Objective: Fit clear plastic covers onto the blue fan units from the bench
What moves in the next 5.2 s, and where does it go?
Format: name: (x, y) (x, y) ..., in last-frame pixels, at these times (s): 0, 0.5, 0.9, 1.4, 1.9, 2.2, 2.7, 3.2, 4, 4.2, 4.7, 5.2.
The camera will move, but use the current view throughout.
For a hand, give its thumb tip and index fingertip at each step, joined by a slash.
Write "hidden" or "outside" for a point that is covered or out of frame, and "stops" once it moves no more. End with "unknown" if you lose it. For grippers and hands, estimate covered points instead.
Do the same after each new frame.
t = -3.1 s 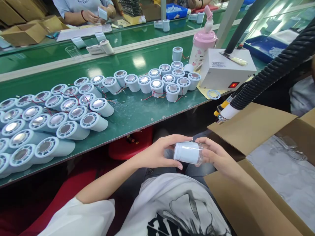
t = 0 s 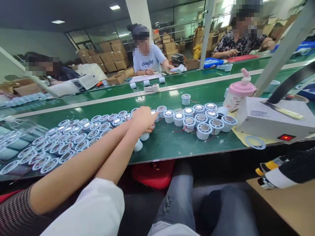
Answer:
light blue fan unit: hidden (133, 142) (160, 166) (204, 197) (212, 194) (218, 202) (226, 231) outside outside outside outside outside
clear plastic cover: hidden hidden hidden (236, 198) (238, 209) (228, 208) outside outside outside outside outside outside
left hand: (158, 111)/(151, 115) (146, 143)/(133, 141) (159, 154)/(165, 158) (216, 187)/(216, 195) (225, 211)/(223, 189) (223, 233)/(230, 196) outside/(233, 208) outside outside outside outside outside

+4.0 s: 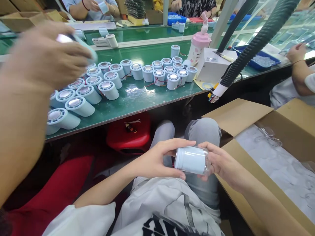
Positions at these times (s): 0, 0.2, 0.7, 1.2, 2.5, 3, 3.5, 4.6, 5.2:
light blue fan unit: (190, 160) (191, 160) (193, 156) (195, 151) (144, 48) (174, 47) stops
clear plastic cover: (198, 161) (199, 161) (200, 158) (200, 152) (145, 53) (173, 50) stops
light blue fan unit: (108, 90) (108, 90) (108, 90) (108, 90) hidden (98, 91) (144, 110) (183, 121) (185, 124)
left hand: (187, 183)/(197, 144) (190, 180)/(200, 143) (199, 169)/(208, 138) (199, 161)/(201, 128) (156, 29)/(152, 27) (114, 89)/(101, 94) (140, 98)/(145, 104) (187, 131)/(186, 113) (185, 139)/(189, 111)
right hand: (205, 152)/(197, 154) (207, 147)/(199, 157) (209, 139)/(204, 167) (212, 157)/(206, 133) unknown

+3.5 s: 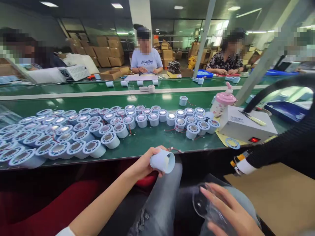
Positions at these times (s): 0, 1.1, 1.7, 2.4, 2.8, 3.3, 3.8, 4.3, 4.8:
light blue fan unit: (162, 161) (203, 191) (204, 198) (207, 202) (208, 204) (215, 176) (225, 175) (220, 177) (207, 186)
clear plastic cover: hidden (211, 195) (213, 202) (217, 209) (218, 210) (218, 185) (225, 184) (221, 186) (214, 193)
black corrugated hose with nozzle: (290, 141) (290, 141) (290, 141) (290, 141) (290, 141) (290, 141) (290, 141) (290, 141) (306, 114)
left hand: (162, 151)/(165, 154) (207, 213)/(208, 180) (203, 227)/(211, 182) (203, 232)/(214, 187) (203, 235)/(217, 191) (212, 183)/(224, 159) (225, 176)/(239, 172) (217, 183)/(227, 172) (202, 205)/(210, 176)

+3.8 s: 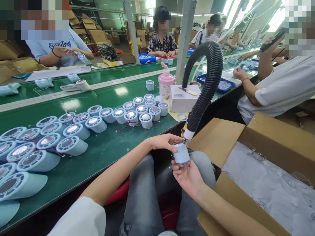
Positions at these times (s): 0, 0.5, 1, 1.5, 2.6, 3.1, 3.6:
light blue fan unit: (181, 153) (177, 158) (166, 175) (170, 180) (175, 174) (178, 185) (179, 190)
clear plastic cover: (182, 161) (180, 165) (174, 177) (178, 181) (181, 176) (183, 184) (184, 190)
black corrugated hose with nozzle: (211, 82) (211, 82) (207, 85) (200, 91) stops
left hand: (178, 156)/(189, 145) (174, 167)/(182, 150) (165, 196)/(167, 164) (170, 207)/(169, 167) (172, 197)/(178, 163) (175, 212)/(176, 168) (172, 219)/(176, 171)
right hand: (181, 159)/(178, 156) (180, 160)/(173, 164) (183, 138)/(186, 133) (191, 149)/(189, 139) (183, 172)/(178, 171) (187, 197)/(178, 175) (186, 197)/(176, 175)

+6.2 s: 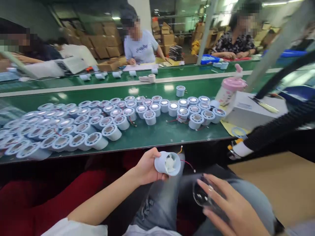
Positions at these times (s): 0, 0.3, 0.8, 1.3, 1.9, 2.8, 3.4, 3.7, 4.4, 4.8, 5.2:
light blue fan unit: (167, 163) (196, 192) (195, 185) (200, 181) (200, 181) (206, 183) (208, 188) (209, 189) (206, 182) (215, 193) (212, 194)
clear plastic cover: (206, 194) (214, 183) (220, 182) (219, 190) (213, 189) (214, 187) (217, 192) (217, 193) (229, 192) (225, 197) (223, 199)
left hand: (163, 152)/(172, 161) (206, 190)/(205, 185) (203, 180)/(200, 178) (206, 185)/(207, 179) (207, 201)/(207, 174) (207, 201)/(210, 166) (202, 213)/(216, 174) (201, 213)/(216, 175) (204, 208)/(213, 169) (211, 223)/(220, 174) (207, 225)/(222, 179)
right hand: (206, 202)/(196, 183) (213, 194)/(205, 184) (211, 190)/(209, 174) (210, 196)/(212, 200) (214, 188)/(212, 197) (218, 203)/(215, 182) (223, 199)/(219, 181) (225, 194)/(218, 181) (236, 204)/(232, 181) (231, 208)/(226, 184) (230, 198)/(222, 185)

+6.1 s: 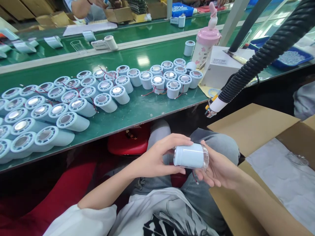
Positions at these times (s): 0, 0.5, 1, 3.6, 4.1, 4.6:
light blue fan unit: (189, 156) (187, 153) (186, 155) (154, 55) stops
clear plastic cover: (198, 157) (195, 154) (192, 155) (155, 58) stops
light blue fan unit: (105, 103) (105, 103) (105, 103) (102, 131) (171, 152) (178, 148)
clear plastic cover: hidden hidden hidden hidden (189, 142) (186, 149)
left hand: (185, 177)/(193, 144) (186, 175)/(189, 137) (178, 172)/(184, 136) (106, 120)/(117, 124) (179, 145)/(179, 152) (188, 157)/(185, 142)
right hand: (197, 141)/(198, 173) (194, 167)/(192, 143) (191, 163)/(184, 142) unknown

